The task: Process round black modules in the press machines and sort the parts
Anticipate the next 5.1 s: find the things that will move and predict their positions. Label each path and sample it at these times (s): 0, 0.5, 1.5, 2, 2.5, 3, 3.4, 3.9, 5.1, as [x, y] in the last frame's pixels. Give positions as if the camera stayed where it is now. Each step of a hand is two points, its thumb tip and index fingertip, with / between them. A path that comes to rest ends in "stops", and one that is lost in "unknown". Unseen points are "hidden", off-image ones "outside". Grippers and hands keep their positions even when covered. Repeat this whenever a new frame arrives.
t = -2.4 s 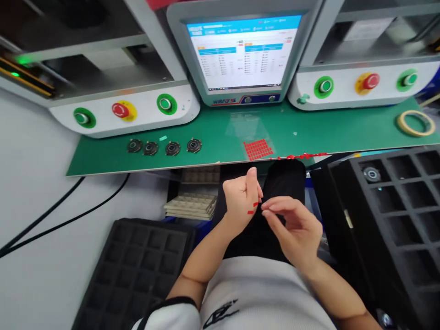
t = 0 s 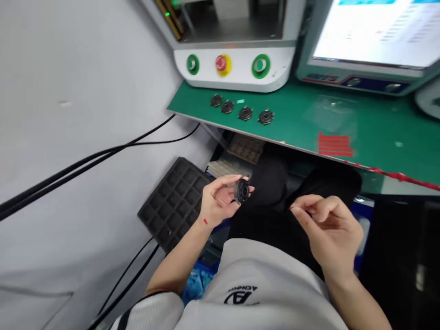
round black watch module: [242, 191] [313, 212] [319, 211] [312, 195] [317, 203] [331, 210] [341, 212] [336, 208] [347, 209]
small red sticker: [291, 209] [317, 223] [310, 198] [307, 188] [313, 202] [329, 216] [329, 214] [329, 211] hidden
small red sticker: [205, 221] [258, 235] [265, 229] [261, 213] [277, 236] [291, 247] [293, 247] [294, 247] hidden
left hand: [243, 205]/[238, 178] [297, 223]/[319, 197] [303, 222]/[328, 200] [309, 195]/[319, 192] [315, 207]/[326, 204] [327, 220]/[345, 211] [333, 223]/[356, 209] [326, 216]/[345, 212] [346, 189]/[350, 219]
right hand: [295, 210]/[319, 224] [323, 226]/[366, 257] [315, 222]/[347, 221] [351, 205]/[366, 214] [328, 217]/[339, 207] [326, 215]/[326, 196] [332, 212]/[332, 203] [338, 222]/[329, 195] [310, 230]/[389, 204]

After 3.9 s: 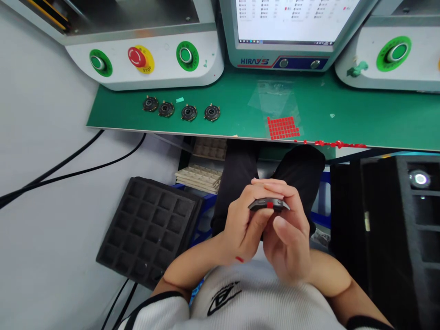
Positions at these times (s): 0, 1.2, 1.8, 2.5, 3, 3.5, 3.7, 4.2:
round black watch module: [269, 205] [276, 206] [279, 209] [274, 211] [246, 123] [246, 119] stops
small red sticker: [270, 205] hidden [275, 188] hidden hidden hidden hidden hidden
small red sticker: [240, 259] hidden hidden hidden [241, 145] [248, 148] [259, 170] [272, 184]
left hand: [270, 211]/[286, 201] [277, 181]/[290, 208] [276, 182]/[296, 209] [275, 187]/[286, 209] [252, 117]/[252, 118] [245, 117]/[254, 112] [256, 143]/[266, 153] [258, 168]/[262, 177]
right hand: [279, 215]/[267, 190] [259, 230]/[311, 188] [265, 235]/[320, 185] [264, 240]/[305, 207] [269, 177]/[277, 157] [274, 169]/[275, 169] [273, 176]/[279, 175] [268, 197]/[288, 199]

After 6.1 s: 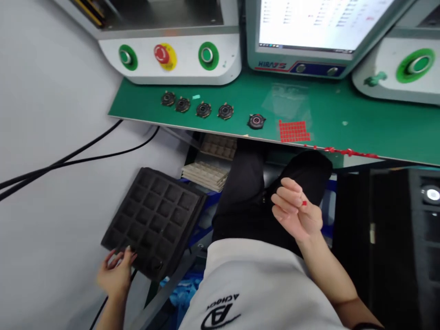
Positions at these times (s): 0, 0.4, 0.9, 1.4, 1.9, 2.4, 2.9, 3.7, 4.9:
round black watch module: [117, 260] [178, 199] [198, 195] [255, 176] [285, 147] [287, 146] [280, 148] [315, 195] [270, 182]
small red sticker: hidden hidden hidden hidden hidden hidden [299, 105] [324, 203] hidden
clear sheet of red stickers: [294, 130] [294, 130] [294, 130] [294, 130] [285, 133] [284, 133] [293, 129] stops
left hand: [130, 242]/[125, 240] [170, 198]/[176, 192] [194, 193]/[196, 187] [255, 182]/[255, 156] [286, 146]/[286, 130] [288, 148]/[285, 131] [283, 161]/[282, 134] [305, 204]/[322, 180] [273, 173]/[275, 182]
right hand: [299, 205]/[298, 197] [339, 172]/[347, 180] [353, 146]/[362, 159] [319, 131]/[321, 131] [285, 119]/[279, 118] [286, 120]/[279, 120] [298, 108]/[301, 106] [320, 206]/[363, 216] [319, 187]/[326, 186]

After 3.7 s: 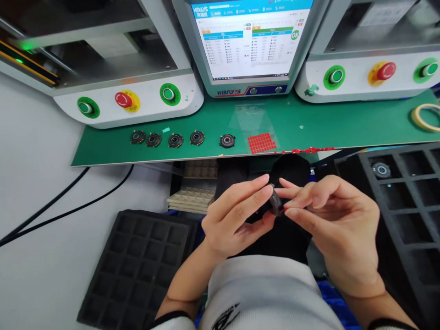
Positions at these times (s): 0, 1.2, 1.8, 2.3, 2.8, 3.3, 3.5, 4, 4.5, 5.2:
round black watch module: [276, 202] [244, 197] [255, 206] [268, 211] [265, 214] [266, 227] [263, 226] [279, 187] [277, 184] [285, 161]
small red sticker: [284, 207] hidden [255, 204] [256, 203] [256, 201] hidden hidden hidden hidden hidden
left hand: [275, 210]/[273, 190] [241, 190]/[248, 196] [255, 210]/[264, 203] [266, 218]/[274, 200] [255, 206]/[273, 215] [252, 200]/[273, 226] [254, 202]/[269, 222] [229, 147]/[225, 130] [230, 147]/[230, 137] [228, 148]/[227, 144]
right hand: [282, 211]/[312, 211] [285, 191]/[291, 188] [262, 205]/[259, 188] [263, 207]/[255, 203] [271, 239]/[272, 199] [259, 250]/[287, 206] [257, 246]/[285, 211] [272, 196]/[305, 175] [274, 192]/[299, 172] [278, 169]/[299, 153]

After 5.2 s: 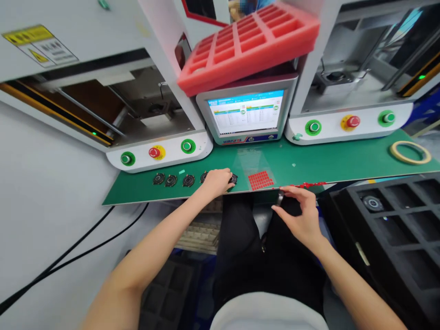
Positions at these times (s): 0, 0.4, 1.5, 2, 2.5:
round black watch module: [233, 180] [232, 171] [243, 166] stops
round black watch module: [280, 198] [276, 164] [271, 162] stops
round black watch module: [156, 107] [156, 107] [156, 107] [148, 109] [139, 112]
round black watch module: [335, 76] [335, 76] [335, 76] [345, 70] [358, 62]
left hand: [232, 186]/[231, 183] [235, 170]/[232, 173] [224, 151]/[223, 151] unknown
right hand: [275, 206]/[289, 192] [274, 171]/[271, 159] [288, 151]/[289, 145] [339, 66]/[340, 69] [345, 74]/[352, 73]

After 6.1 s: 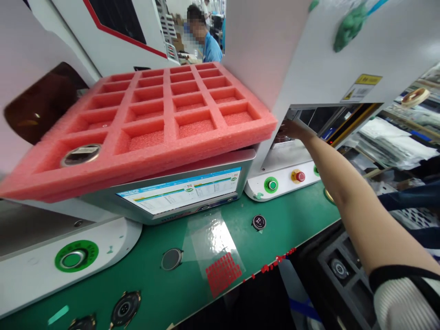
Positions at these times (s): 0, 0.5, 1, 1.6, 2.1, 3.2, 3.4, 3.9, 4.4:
round black watch module: [172, 259] [172, 259] [180, 257] outside outside outside outside outside [373, 299]

